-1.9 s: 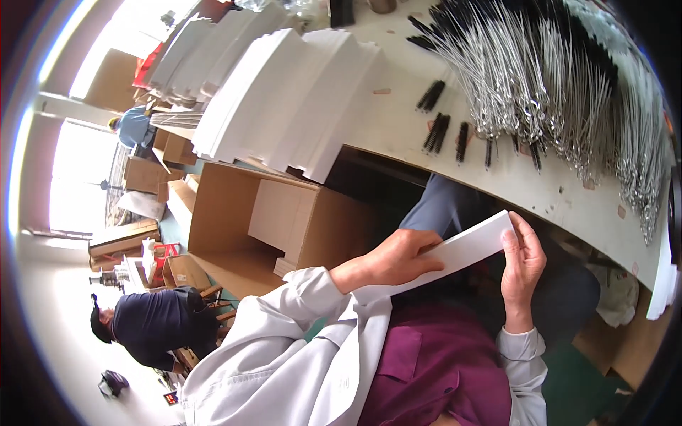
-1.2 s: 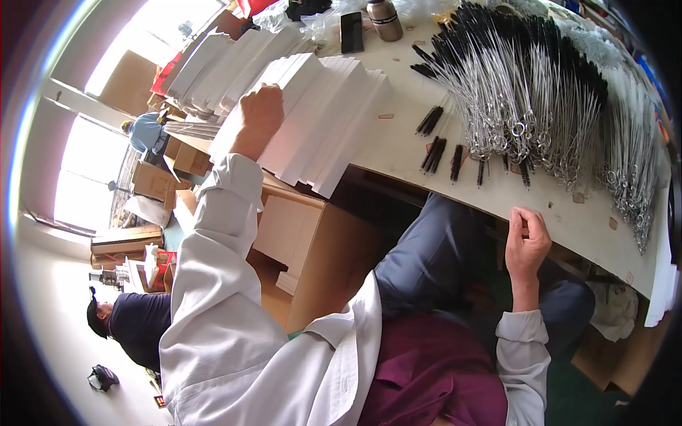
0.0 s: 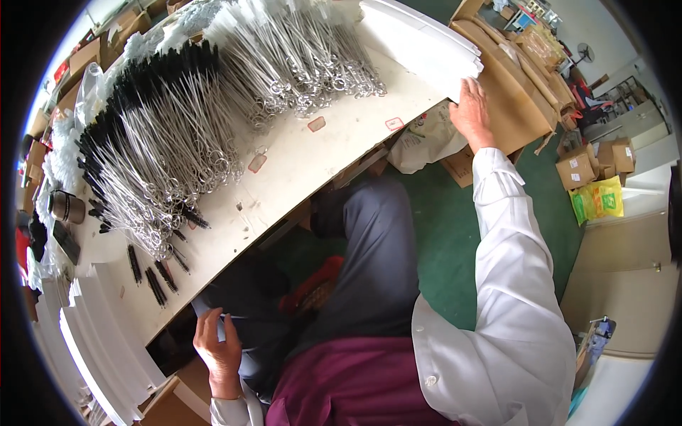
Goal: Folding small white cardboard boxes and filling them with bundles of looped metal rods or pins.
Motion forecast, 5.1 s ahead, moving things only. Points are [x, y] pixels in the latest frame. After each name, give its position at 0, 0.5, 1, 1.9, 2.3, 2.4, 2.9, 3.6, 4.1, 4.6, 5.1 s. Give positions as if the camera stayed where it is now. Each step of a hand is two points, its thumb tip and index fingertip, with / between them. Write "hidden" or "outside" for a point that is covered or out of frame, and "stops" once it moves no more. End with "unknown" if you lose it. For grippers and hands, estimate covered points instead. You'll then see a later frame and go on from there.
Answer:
long white cardboard box: hidden hidden hidden [381, 80] [262, 82] [209, 140] [227, 298] [237, 315] [240, 320] [244, 327] [243, 327]
left hand: [222, 319]/[217, 311] [187, 332]/[178, 328] [138, 399]/[118, 393] [135, 411]/[139, 424] [163, 392]/[166, 401] [183, 376]/[180, 384] [261, 305]/[236, 262] [266, 308]/[240, 279] [265, 311]/[242, 282] [278, 315]/[252, 282] [278, 314]/[257, 284]

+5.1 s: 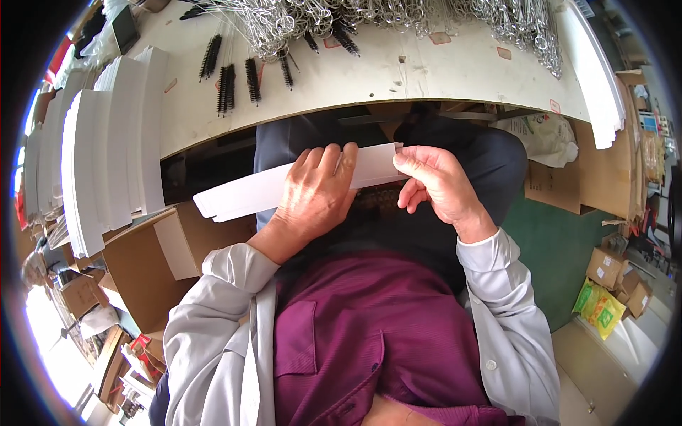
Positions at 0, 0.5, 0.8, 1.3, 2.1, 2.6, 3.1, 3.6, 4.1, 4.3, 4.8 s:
long white cardboard box: [304, 182] [310, 174] [322, 166] [344, 147] [338, 85] [350, 96] [355, 96] [368, 103] [377, 100] [375, 99] [362, 130]
left hand: [348, 190]/[354, 145] [353, 183]/[355, 140] [365, 177]/[370, 133] [365, 172]/[365, 119] [360, 99]/[347, 61] [355, 115]/[351, 72] [293, 133]/[303, 91] [323, 134]/[327, 93] [307, 134]/[313, 96] [301, 136]/[310, 98] [266, 177]/[270, 141]
right hand: [397, 155]/[387, 163] [396, 177]/[401, 138] [387, 175]/[383, 129] [391, 164]/[384, 115] [406, 93]/[394, 57] [391, 107]/[378, 67] [436, 102]/[440, 57] [390, 119]/[390, 68] [410, 111]/[398, 69] [436, 104]/[433, 60] [461, 120]/[446, 87]

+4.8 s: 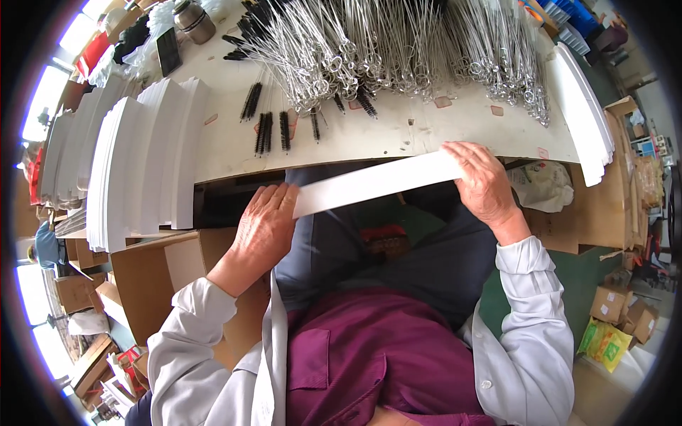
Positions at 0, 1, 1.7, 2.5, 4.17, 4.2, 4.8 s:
long white cardboard box: [375, 182] [347, 213] [352, 226] [346, 232] [342, 232] stops
left hand: [289, 216]/[296, 185] [350, 237]/[337, 201] [361, 243]/[355, 211] [363, 242]/[346, 207] [358, 240]/[344, 218] stops
right hand: [459, 174]/[446, 145] [368, 224]/[372, 204] [361, 232]/[362, 235] [359, 230]/[359, 218] [353, 229]/[353, 217] [352, 231]/[352, 217] [349, 232]/[346, 211]

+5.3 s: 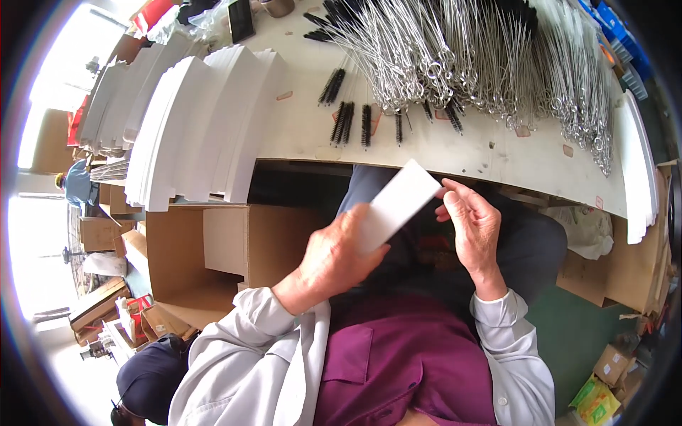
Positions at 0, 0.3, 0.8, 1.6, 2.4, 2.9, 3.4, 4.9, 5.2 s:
long white cardboard box: [375, 222] [291, 170] [281, 137] [263, 133] [284, 131] stops
long white cardboard box: hidden hidden hidden hidden hidden [627, 163] [625, 167] [616, 176] [616, 175]
left hand: [380, 247]/[365, 205] [317, 157]/[288, 146] [304, 102]/[275, 103] [263, 123]/[244, 103] [385, 206]/[387, 163] [407, 223]/[411, 187] [410, 229]/[412, 196] [412, 229]/[415, 201] [413, 230]/[417, 202]
right hand: [449, 195]/[445, 179] [485, 167]/[487, 161] [486, 156]/[486, 153] [624, 215]/[638, 208] [624, 220]/[636, 210] [623, 225]/[637, 214] [619, 226]/[635, 216] [603, 224]/[620, 219] [602, 224]/[618, 222]

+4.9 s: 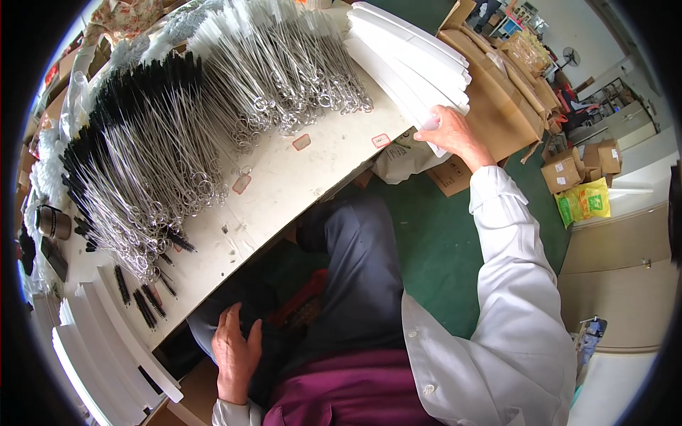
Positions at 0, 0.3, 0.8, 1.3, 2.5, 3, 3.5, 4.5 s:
long white cardboard box: [394, 87] [393, 87] [393, 88] [390, 84] [234, 299] [219, 303] [218, 307] [225, 309]
left hand: [256, 325]/[238, 305] [258, 325]/[240, 304] [259, 324]/[241, 304] [260, 330]/[244, 309] [246, 313]/[222, 274] [238, 305]/[218, 272] [245, 300]/[226, 266] [252, 303]/[236, 270]
right hand: [418, 138]/[434, 112] [416, 139]/[434, 117] [412, 139]/[432, 114] [416, 159]/[440, 124] [299, 284]/[274, 253] [280, 285]/[278, 248] [277, 277]/[277, 255] [279, 268]/[279, 269]

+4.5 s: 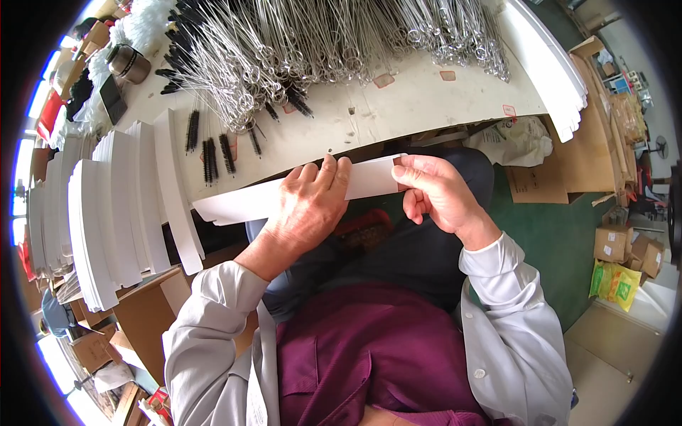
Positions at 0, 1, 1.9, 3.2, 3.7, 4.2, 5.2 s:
long white cardboard box: [304, 192] [318, 175] [327, 138] [346, 144] [370, 126] [375, 125] [346, 192]
left hand: [336, 197]/[342, 155] [332, 192]/[328, 146] [336, 152]/[325, 117] [305, 177]/[308, 138] [343, 159]/[338, 120] [309, 172]/[313, 133] [305, 242]/[294, 192]
right hand: [396, 167]/[388, 171] [385, 176]/[377, 133] [395, 135]/[377, 105] [359, 161]/[351, 123] [404, 138]/[406, 97] [428, 130]/[434, 84] [413, 154]/[395, 141]

